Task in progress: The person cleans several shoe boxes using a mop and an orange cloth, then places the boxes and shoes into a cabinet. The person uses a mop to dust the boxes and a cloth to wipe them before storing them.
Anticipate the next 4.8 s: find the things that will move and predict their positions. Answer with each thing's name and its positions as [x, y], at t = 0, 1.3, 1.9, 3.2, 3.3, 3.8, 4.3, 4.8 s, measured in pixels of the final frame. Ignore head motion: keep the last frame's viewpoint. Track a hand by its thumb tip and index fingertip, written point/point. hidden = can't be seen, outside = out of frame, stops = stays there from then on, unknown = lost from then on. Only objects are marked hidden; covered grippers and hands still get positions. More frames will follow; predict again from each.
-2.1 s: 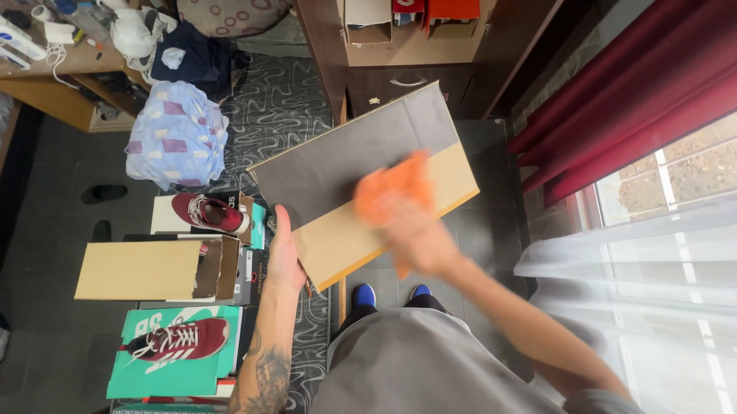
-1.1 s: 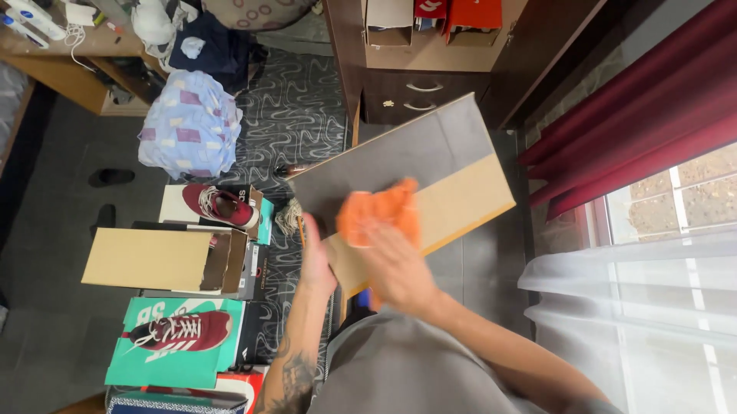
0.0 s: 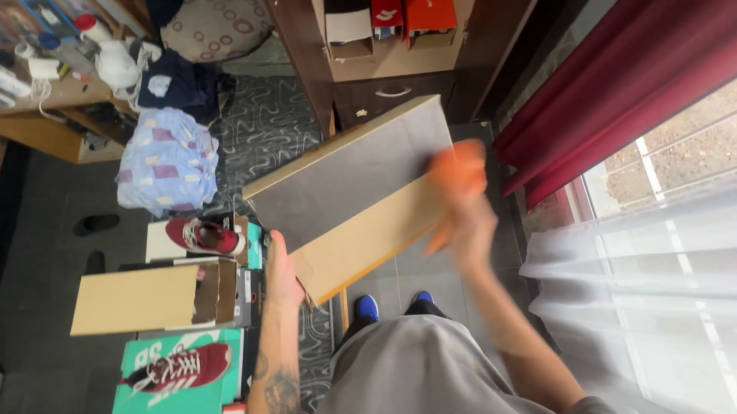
gray and tan Voran shoe box: [357, 201] [380, 225] [394, 217] [307, 227] [265, 259] outside outside [89, 235]
orange cloth: [457, 175] [500, 165] [482, 160] [400, 225] [370, 243] [146, 288] [95, 338] hidden
left hand: [277, 236]/[297, 230] [312, 283]/[305, 252] [359, 271]/[348, 242] [284, 316]/[263, 298] [264, 357]/[239, 347] outside outside [253, 296]/[255, 288]
right hand: [451, 243]/[433, 176] [507, 183]/[506, 148] [434, 184]/[435, 167] [404, 210]/[401, 213] [370, 229]/[359, 230] [168, 291]/[145, 289] [122, 358]/[114, 334] [208, 263]/[215, 222]

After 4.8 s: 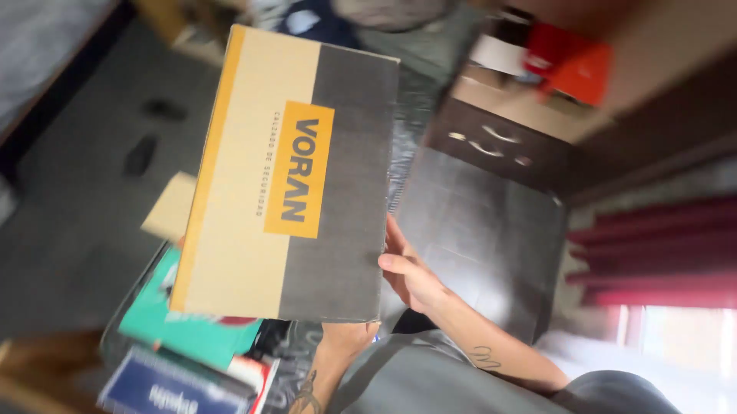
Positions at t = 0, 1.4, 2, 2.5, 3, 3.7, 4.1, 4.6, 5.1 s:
gray and tan Voran shoe box: [290, 175] [576, 49] [544, 16] [526, 10] stops
red sneaker with white stripes: [220, 298] [220, 298] [220, 298] [220, 298] [220, 298] [220, 298] [220, 298] [219, 293] [190, 304]
left hand: [380, 302]/[383, 294] [496, 98]/[500, 95] [493, 55]/[494, 46] [494, 46]/[482, 49] [528, 22]/[530, 23] [437, 269]/[431, 261] [344, 372]/[340, 362] outside/[258, 403] [216, 397]/[207, 392]
right hand: [379, 259]/[378, 210] [607, 72]/[605, 80] [548, 53]/[555, 48] [530, 43]/[541, 38] [567, 19]/[558, 22] [449, 185]/[446, 192] [328, 285]/[329, 288] [249, 300]/[270, 294] [254, 303]/[257, 306]

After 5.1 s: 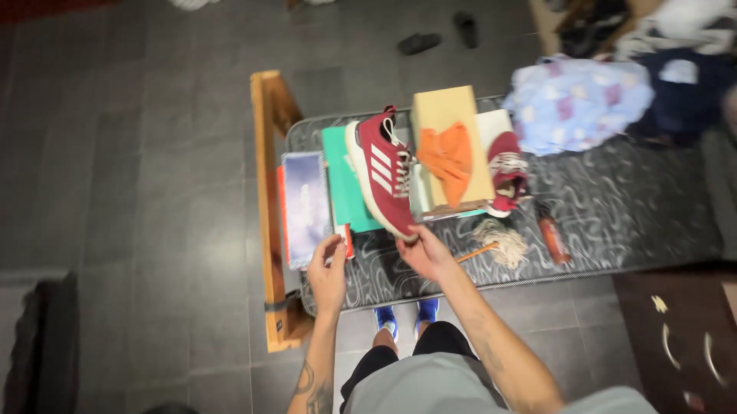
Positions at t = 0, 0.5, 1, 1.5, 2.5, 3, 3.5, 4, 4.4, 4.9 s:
red sneaker with white stripes: [382, 175] [601, 269] outside outside outside hidden hidden hidden hidden hidden
left hand: [343, 245]/[339, 235] [565, 239]/[560, 205] outside outside outside outside outside outside outside [568, 213]/[564, 199]
right hand: [407, 221]/[403, 224] [635, 345]/[613, 340] outside outside outside outside outside outside outside [598, 227]/[594, 215]

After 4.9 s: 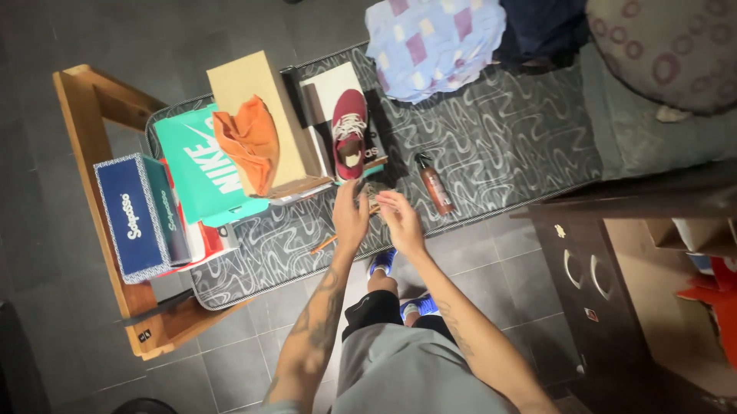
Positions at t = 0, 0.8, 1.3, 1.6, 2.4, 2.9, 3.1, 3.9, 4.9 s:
red sneaker with white stripes: [349, 133] [390, 129] [539, 228] [605, 300] [631, 257] [651, 233] [654, 228] hidden hidden
left hand: [363, 194]/[358, 179] [373, 172]/[372, 166] [509, 266]/[492, 278] [593, 343]/[576, 344] [661, 271]/[633, 260] [710, 233]/[685, 233] [713, 225]/[701, 228] [685, 200]/[689, 187] [696, 268]/[703, 263]
right hand: [384, 206]/[383, 193] [388, 154]/[405, 152] [518, 303]/[551, 279] [618, 388]/[615, 361] [670, 292]/[652, 289] [696, 255]/[685, 258] [705, 250]/[706, 259] [695, 235]/[704, 234] outside

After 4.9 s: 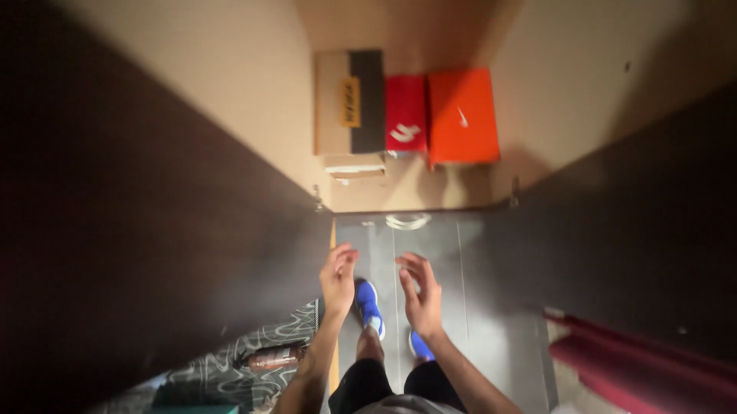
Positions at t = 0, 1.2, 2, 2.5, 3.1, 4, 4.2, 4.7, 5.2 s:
left hand: [350, 255]/[348, 245] outside outside outside outside outside outside outside outside
right hand: [403, 269]/[403, 253] outside outside outside outside outside outside outside outside

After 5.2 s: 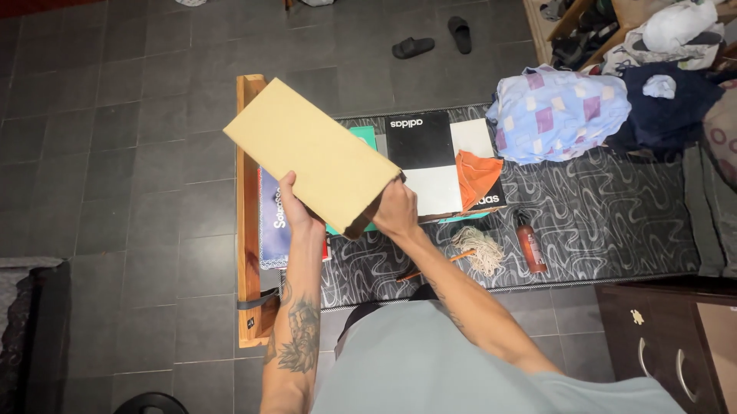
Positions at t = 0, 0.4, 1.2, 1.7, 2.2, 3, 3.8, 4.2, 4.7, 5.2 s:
plain tan cardboard shoe box: [313, 155] [280, 151] [287, 206] [323, 162] [270, 148] [282, 193] [398, 196] [382, 195] [389, 214] [478, 246]
black sneaker with white laces: hidden [411, 200] [418, 150] [419, 141] stops
black sneaker with white laces: hidden hidden hidden hidden [377, 208] [419, 184] [429, 187] stops
small mop with wooden handle: [472, 253] [472, 253] [472, 253] [472, 253] [472, 253] [472, 253] [472, 253] [472, 253] [484, 256] [562, 406]
left hand: [292, 163]/[299, 165] [264, 158]/[276, 160] [262, 211]/[272, 210] [302, 165]/[310, 171] [263, 160]/[266, 163] [266, 203]/[277, 203] [398, 196]/[389, 190] [390, 230]/[388, 219] [395, 243]/[397, 234] [451, 244]/[479, 245]
right hand: [365, 200]/[384, 188] [450, 230]/[467, 213] [451, 154]/[460, 155] [374, 224]/[371, 192] [414, 235]/[403, 211] [461, 220]/[448, 199] [454, 267]/[452, 263] [431, 276]/[435, 270] [464, 282]/[474, 274] outside

